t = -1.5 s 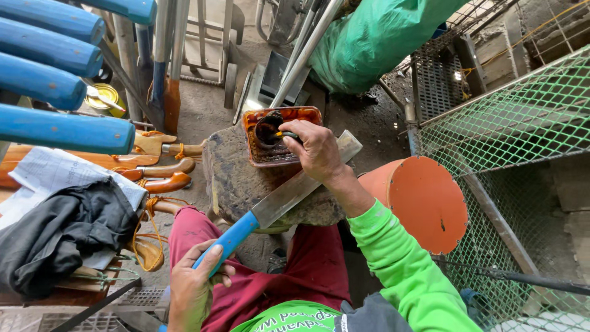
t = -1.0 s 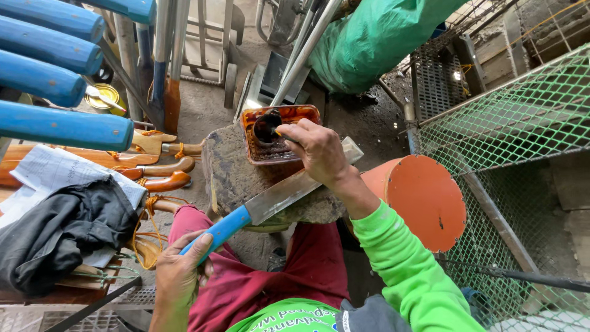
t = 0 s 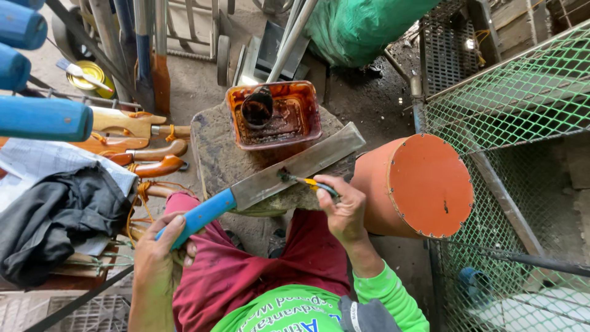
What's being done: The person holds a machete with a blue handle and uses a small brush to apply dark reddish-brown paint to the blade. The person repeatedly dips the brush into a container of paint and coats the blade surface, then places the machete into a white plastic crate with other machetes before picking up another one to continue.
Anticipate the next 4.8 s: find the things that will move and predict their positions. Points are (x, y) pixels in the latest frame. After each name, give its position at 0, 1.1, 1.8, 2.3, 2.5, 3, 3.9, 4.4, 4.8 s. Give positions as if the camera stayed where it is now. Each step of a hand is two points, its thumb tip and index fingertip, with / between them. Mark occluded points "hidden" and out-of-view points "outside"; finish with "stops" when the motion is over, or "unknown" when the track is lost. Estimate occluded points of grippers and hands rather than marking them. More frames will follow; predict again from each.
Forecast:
small brush with yellow and green handle: (311, 183) (336, 174) (282, 186) (296, 178) (308, 171) (319, 165) (363, 133) (348, 163) (374, 152)
left hand: (178, 218)/(187, 214) (174, 219)/(179, 224) (176, 219)/(183, 222) (181, 218)/(185, 221) (180, 218)/(183, 219) (179, 219)/(184, 219) (178, 221)/(180, 222) stops
right hand: (321, 188)/(318, 178) (345, 177)/(341, 166) (291, 197)/(287, 182) (306, 188)/(305, 173) (317, 181)/(314, 167) (326, 175)/(326, 162) (363, 145)/(365, 132) (354, 168)/(355, 155) (376, 161)/(378, 150)

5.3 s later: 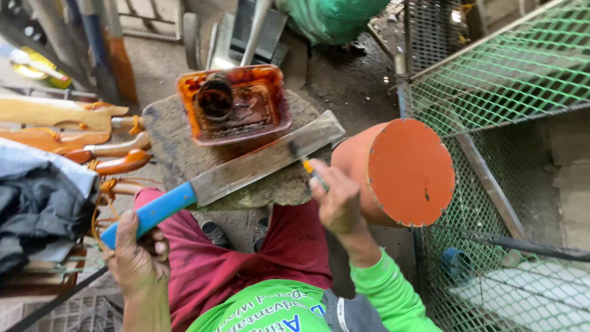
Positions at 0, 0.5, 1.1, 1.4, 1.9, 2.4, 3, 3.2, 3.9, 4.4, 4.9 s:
machete with blue handle: (222, 181) (222, 180) (214, 183) (212, 180) (213, 182) stops
small brush with yellow and green handle: (307, 166) (279, 184) (218, 220) (219, 214) (209, 207) (230, 181) (211, 212) (233, 201) (233, 206) (222, 208) (232, 187)
left hand: (125, 216)/(138, 225) (124, 216)/(133, 223) (117, 218)/(133, 227) (119, 217)/(133, 223) (120, 217)/(134, 224) (117, 218)/(132, 224) (118, 217)/(133, 225) (118, 219)/(132, 227) stops
right hand: (315, 179)/(312, 159) (288, 196)/(285, 180) (230, 230)/(223, 215) (231, 226)/(223, 212) (218, 211)/(212, 197) (237, 187)/(232, 173) (227, 216)/(221, 202) (239, 210)/(233, 196) (249, 214)/(242, 201) (235, 218)/(232, 202) (246, 194)/(238, 179)

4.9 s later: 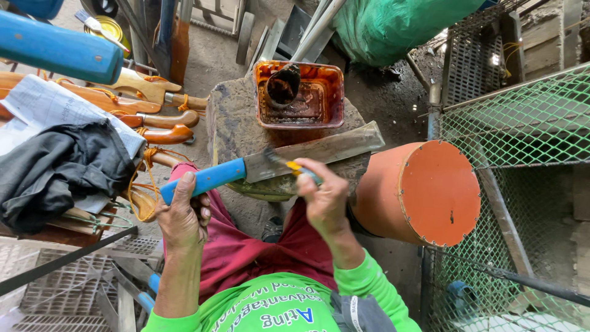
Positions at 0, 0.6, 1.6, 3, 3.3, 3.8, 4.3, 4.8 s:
machete with blue handle: (271, 163) (272, 161) (243, 183) (235, 187) (234, 186) (240, 189) (244, 185) (245, 185)
small brush with yellow and green handle: (293, 166) (292, 175) (376, 161) (371, 173) (361, 180) (341, 187) (322, 192) (317, 195)
left hand: (185, 176)/(195, 185) (190, 170)/(198, 179) (170, 196)/(180, 203) (164, 201)/(177, 204) (163, 202)/(176, 198) (171, 207)/(181, 199) (174, 205)/(179, 192) (175, 205)/(179, 192)
right hand: (305, 175)/(300, 161) (307, 187)/(302, 173) (382, 169)/(380, 158) (380, 185)/(380, 172) (373, 191)/(374, 179) (351, 201)/(348, 186) (334, 201)/(328, 190) (330, 202)/(322, 191)

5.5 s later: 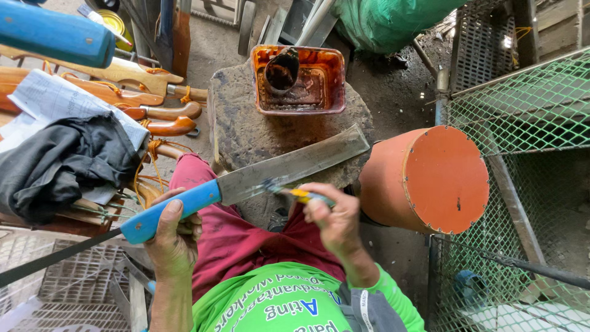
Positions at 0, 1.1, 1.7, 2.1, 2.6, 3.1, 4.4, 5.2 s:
machete with blue handle: (246, 183) (248, 183) (245, 185) (248, 186) (254, 185) (241, 186) (252, 201) (239, 184)
small brush with yellow and green handle: (300, 193) (299, 193) (346, 164) (299, 184) (253, 207) (346, 157) (405, 162) (416, 180)
left hand: (175, 204)/(180, 192) (175, 208)/(180, 196) (175, 206)/(179, 194) (177, 210)/(180, 197) (183, 208)/(187, 194) (174, 210)/(180, 199) (202, 248)/(198, 222) (158, 225)/(176, 216)
right hand: (314, 200)/(304, 189) (314, 198)/(304, 188) (357, 179)/(355, 164) (305, 191)/(301, 177) (265, 216)/(262, 197) (357, 167)/(355, 155) (413, 168)/(408, 159) (431, 195)/(424, 180)

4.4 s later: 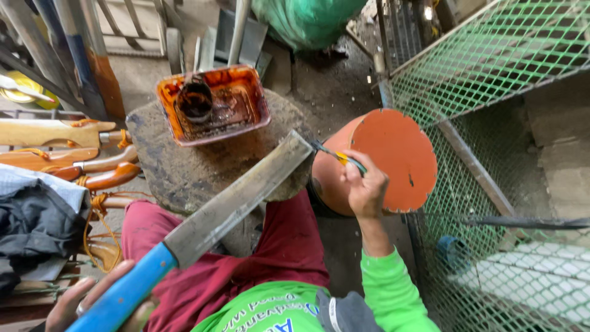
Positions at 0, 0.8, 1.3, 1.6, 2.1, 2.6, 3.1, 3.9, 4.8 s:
machete with blue handle: (195, 235) (179, 221) (182, 212) (184, 209) (180, 205) (182, 203) (182, 203) stops
small brush with yellow and green handle: (341, 157) (349, 174) (205, 96) (195, 91) (193, 93) (217, 96) (251, 175) (272, 169) (181, 224)
left hand: (151, 299)/(134, 276) (91, 291)/(113, 274) (90, 262)/(113, 255) (94, 257)/(111, 251) (88, 252)/(103, 252) (92, 251)/(106, 250) (93, 252)/(102, 251) (103, 256)/(105, 257) (107, 259)/(118, 253)
right hand: (349, 161)/(345, 152) (366, 185)/(357, 172) (215, 98)/(210, 85) (196, 97)/(193, 86) (198, 95)/(194, 83) (229, 99)/(220, 91) (265, 177)/(256, 169) (276, 176)/(273, 162) (191, 239)/(179, 222)

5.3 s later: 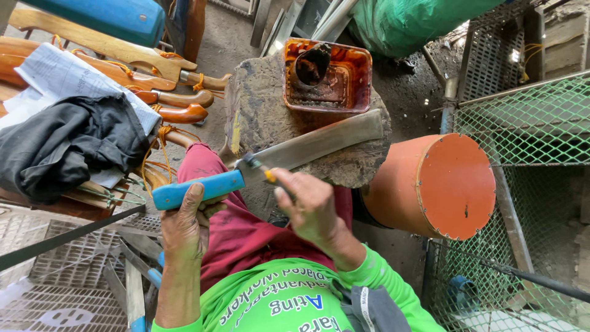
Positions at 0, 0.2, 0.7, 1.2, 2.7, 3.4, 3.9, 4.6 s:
small brush with yellow and green handle: (270, 175) (265, 178) (267, 197) (268, 199) (356, 162) (358, 164) (326, 182) (331, 179)
right hand: (279, 186)/(277, 167) (275, 191)/(274, 173) (275, 211)/(271, 193) (278, 211)/(275, 192) (362, 173)/(364, 157) (361, 176)/(364, 154) (338, 190)/(334, 170) (333, 192)/(332, 170)

